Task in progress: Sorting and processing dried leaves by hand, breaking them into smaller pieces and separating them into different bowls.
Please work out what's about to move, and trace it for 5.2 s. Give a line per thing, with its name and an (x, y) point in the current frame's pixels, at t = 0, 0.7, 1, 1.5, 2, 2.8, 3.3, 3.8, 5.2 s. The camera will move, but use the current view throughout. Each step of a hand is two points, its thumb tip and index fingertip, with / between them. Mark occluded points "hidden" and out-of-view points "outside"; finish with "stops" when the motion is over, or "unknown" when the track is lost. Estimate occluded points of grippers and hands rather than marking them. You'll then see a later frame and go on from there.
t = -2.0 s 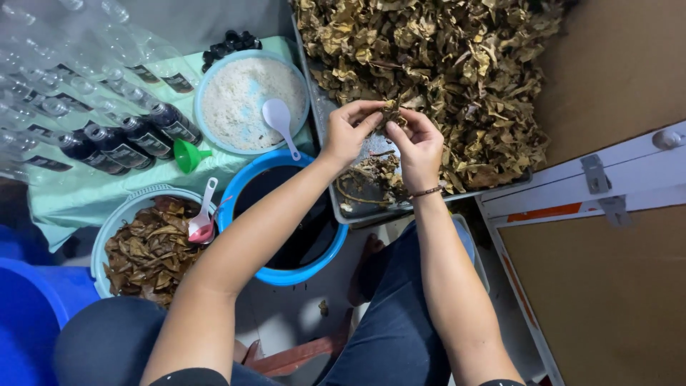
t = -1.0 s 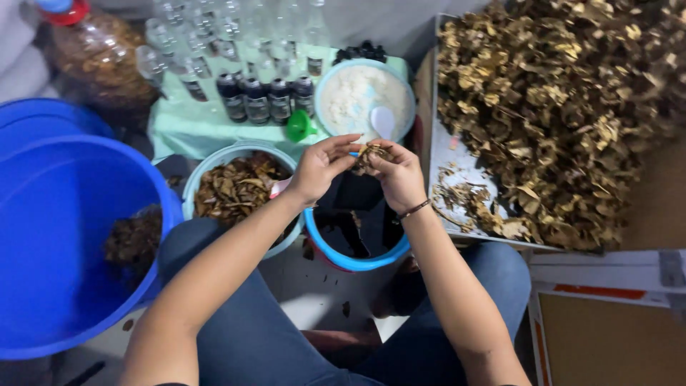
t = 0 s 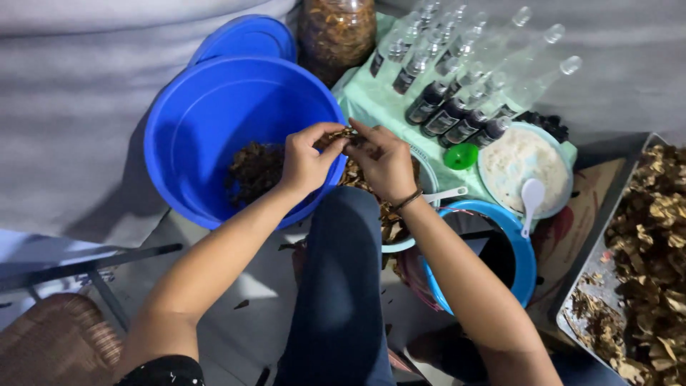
bunch of dried brown leaves: (345, 135) (297, 132) (276, 123) (268, 116) (273, 116) (262, 116) (267, 112) (261, 117) (271, 109)
left hand: (346, 142)/(346, 130) (293, 139)/(292, 128) (280, 127)/(273, 129) (260, 109)/(264, 125) (274, 124)/(271, 101) (255, 114)/(261, 129) (268, 118)/(268, 115) (256, 106)/(259, 125) (269, 115)/(263, 93)
right hand: (348, 152)/(353, 122) (300, 139)/(302, 130) (285, 140)/(274, 113) (269, 120)/(274, 120) (272, 114)/(283, 116) (260, 122)/(270, 138) (269, 111)/(271, 119) (262, 121)/(265, 123) (282, 116)/(275, 107)

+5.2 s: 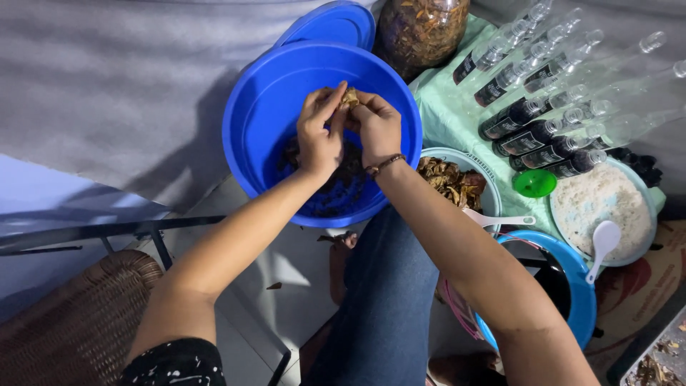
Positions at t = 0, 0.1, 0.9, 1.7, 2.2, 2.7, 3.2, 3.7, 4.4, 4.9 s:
bunch of dried brown leaves: (349, 99) (347, 98) (350, 105) (344, 103) (352, 109) (350, 106) (336, 115) (347, 109) (339, 110) (348, 106)
left hand: (348, 104)/(348, 81) (346, 102)/(343, 78) (342, 109)/(340, 105) (347, 110)/(344, 102) (343, 106)/(341, 114) (343, 117)/(350, 89) (335, 111)/(339, 116) (340, 106)/(339, 117) (335, 105)/(339, 113) (342, 102)/(337, 123)
right hand: (357, 107)/(352, 97) (355, 108)/(349, 94) (345, 111)/(346, 102) (355, 100)/(346, 95) (347, 115)/(348, 112) (350, 104)/(353, 113) (338, 126)/(337, 95) (343, 112)/(345, 124) (341, 116)/(341, 97) (345, 113)/(348, 124)

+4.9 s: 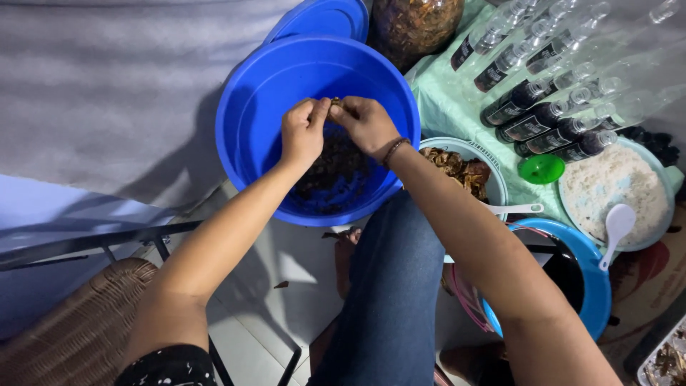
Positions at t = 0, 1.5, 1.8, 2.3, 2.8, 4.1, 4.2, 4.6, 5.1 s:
left hand: (328, 99)/(326, 121) (496, 171)/(504, 161) (562, 227)/(573, 218) outside outside outside outside outside outside
right hand: (333, 110)/(337, 121) outside outside outside outside outside outside outside outside

